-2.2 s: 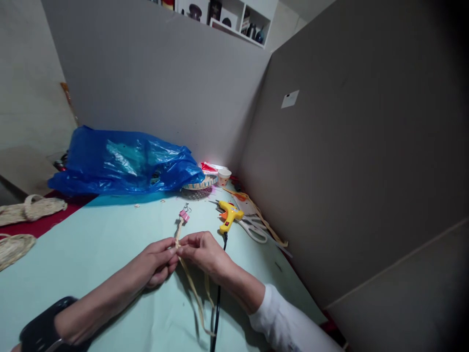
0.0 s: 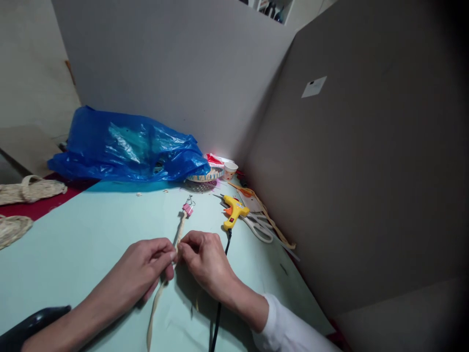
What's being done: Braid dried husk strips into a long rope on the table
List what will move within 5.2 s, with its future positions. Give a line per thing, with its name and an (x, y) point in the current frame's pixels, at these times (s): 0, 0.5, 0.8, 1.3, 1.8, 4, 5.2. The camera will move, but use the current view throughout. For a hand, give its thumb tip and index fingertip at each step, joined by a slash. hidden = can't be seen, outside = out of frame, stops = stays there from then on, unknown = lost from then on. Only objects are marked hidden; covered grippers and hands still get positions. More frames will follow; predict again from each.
braided husk rope: (177, 249) (178, 249) (178, 245) (178, 250) (179, 249) (169, 239) (145, 218)
left hand: (180, 252)/(170, 272) (187, 270)/(170, 291) (180, 238)/(178, 244) (180, 249)/(177, 257) (182, 248)/(169, 259) (181, 240)/(165, 255) (150, 222)/(132, 225)
right hand: (183, 247)/(177, 257) (179, 248)/(178, 257) (171, 244)/(178, 251) (178, 253)/(182, 245) (184, 256)/(181, 251) (188, 202)/(187, 200) (186, 203)/(187, 202)

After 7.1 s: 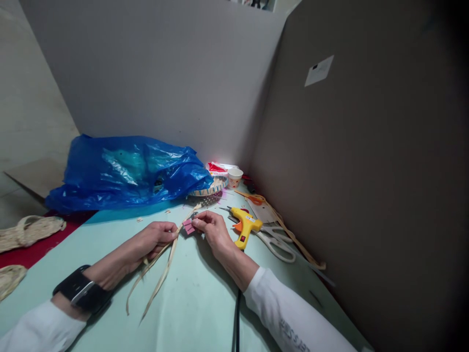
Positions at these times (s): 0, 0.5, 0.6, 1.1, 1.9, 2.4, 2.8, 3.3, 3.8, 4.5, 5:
braided husk rope: (178, 231) (180, 228) (180, 226) (181, 226) (181, 234) (183, 231) (180, 245) (183, 242) (185, 229) (184, 241) (182, 247)
pink binder clip: (188, 227) (189, 228) (189, 228) (188, 228) (187, 229) (187, 224) (183, 236) (188, 234) (186, 218) (188, 232) (188, 232)
left hand: (187, 231)/(171, 237) (190, 236)/(173, 236) (188, 234)/(173, 235) (185, 233)/(180, 235) (189, 229)/(183, 237) (192, 233)/(181, 243) (192, 249)/(173, 262) (189, 245)/(184, 253) (195, 228)/(184, 241) (188, 245)/(184, 255) (189, 245)/(185, 255)
right hand: (192, 222)/(193, 221) (192, 223)/(193, 222) (193, 223)/(193, 222) (193, 223)/(194, 221) (193, 223)/(193, 222) (193, 221)/(194, 212) (190, 228)/(188, 217) (197, 229)/(195, 231) (193, 212)/(188, 218) (200, 231)/(193, 225) (183, 250)/(184, 248)

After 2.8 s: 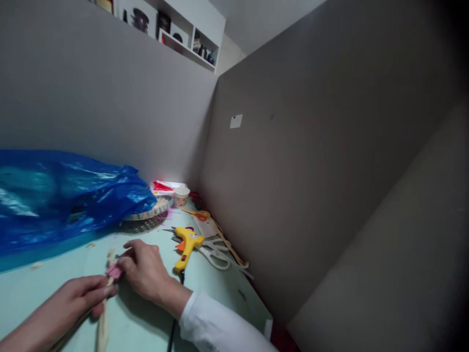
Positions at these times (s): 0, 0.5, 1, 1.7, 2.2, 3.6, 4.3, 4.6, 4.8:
braided husk rope: (109, 285) (113, 279) (118, 262) (116, 278) (111, 285) (120, 286) stops
pink binder clip: (114, 272) (123, 267) (123, 249) (125, 265) stops
left hand: (125, 285)/(98, 310) (122, 280)/(114, 293) (132, 259)/(115, 278) (121, 280)/(115, 295) (120, 281)/(115, 294) (110, 285)/(101, 309) (115, 318)/(134, 316) (116, 278)/(114, 286) (126, 278)/(122, 281)
right hand: (125, 259)/(124, 247) (134, 259)/(132, 262) (132, 239)/(124, 248) (138, 260)/(130, 255) (113, 289)/(115, 285) (122, 288)/(119, 300) (124, 289)/(114, 298) (125, 289)/(115, 302) (123, 291)/(117, 301)

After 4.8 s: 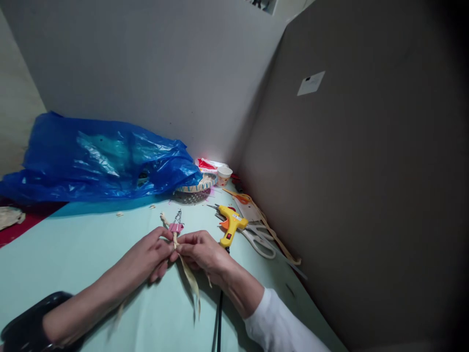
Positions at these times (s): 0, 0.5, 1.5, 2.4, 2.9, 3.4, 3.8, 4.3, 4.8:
left hand: (179, 241)/(174, 243) (180, 248)/(167, 260) (178, 252)/(170, 253) (171, 278)/(184, 279) (171, 246)/(167, 249) (179, 258)/(175, 264) (180, 252)/(167, 259) (178, 255)/(168, 264) (179, 255)/(172, 265)
right hand: (176, 251)/(172, 259) (186, 259)/(183, 262) (172, 252)/(173, 262) (178, 252)/(173, 262) (174, 255)/(170, 261) (182, 255)/(177, 266) (191, 255)/(181, 262) (163, 297)/(159, 292) (180, 250)/(175, 265)

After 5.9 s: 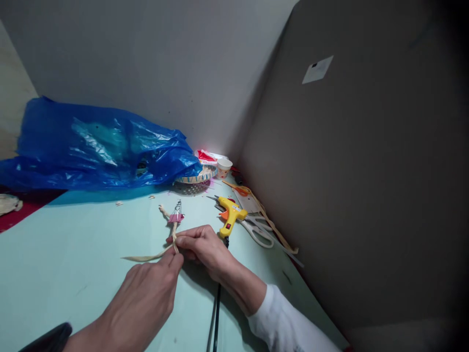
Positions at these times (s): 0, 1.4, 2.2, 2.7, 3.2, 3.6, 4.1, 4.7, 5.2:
wide dried husk strip: (278, 233) (278, 233) (278, 233) (258, 198) (229, 232) (188, 257) (178, 247) (182, 225) (184, 229)
left hand: (172, 276)/(184, 273) (177, 242)/(168, 260) unknown
right hand: (173, 242)/(164, 247) (176, 250)/(173, 251) (177, 259)/(178, 251) (261, 208)/(257, 208) (223, 193)/(226, 207) (185, 224)/(192, 231) (180, 223)/(188, 230) (177, 233)/(179, 235) (174, 245)/(181, 241)

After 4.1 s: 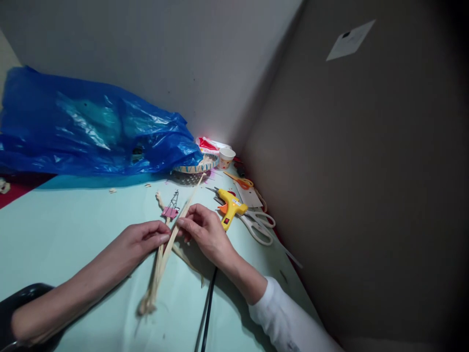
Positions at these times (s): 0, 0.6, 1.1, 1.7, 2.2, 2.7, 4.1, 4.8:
wide dried husk strip: (171, 242) (177, 218) (179, 222) (175, 225) (177, 224) (177, 224) (177, 224) (168, 218)
left hand: (172, 234)/(169, 243) (172, 238)/(164, 246) (174, 244)/(168, 247) (174, 245)/(168, 246) (173, 243)/(167, 250) (170, 242)/(165, 248) (162, 251)/(162, 250) (165, 248)/(159, 252)
right hand: (175, 217)/(183, 224) (171, 226)/(174, 228) (167, 239)/(175, 234) (169, 246)/(171, 232) (174, 245)/(175, 234) (174, 243)/(177, 236) (170, 247)/(175, 237) unknown

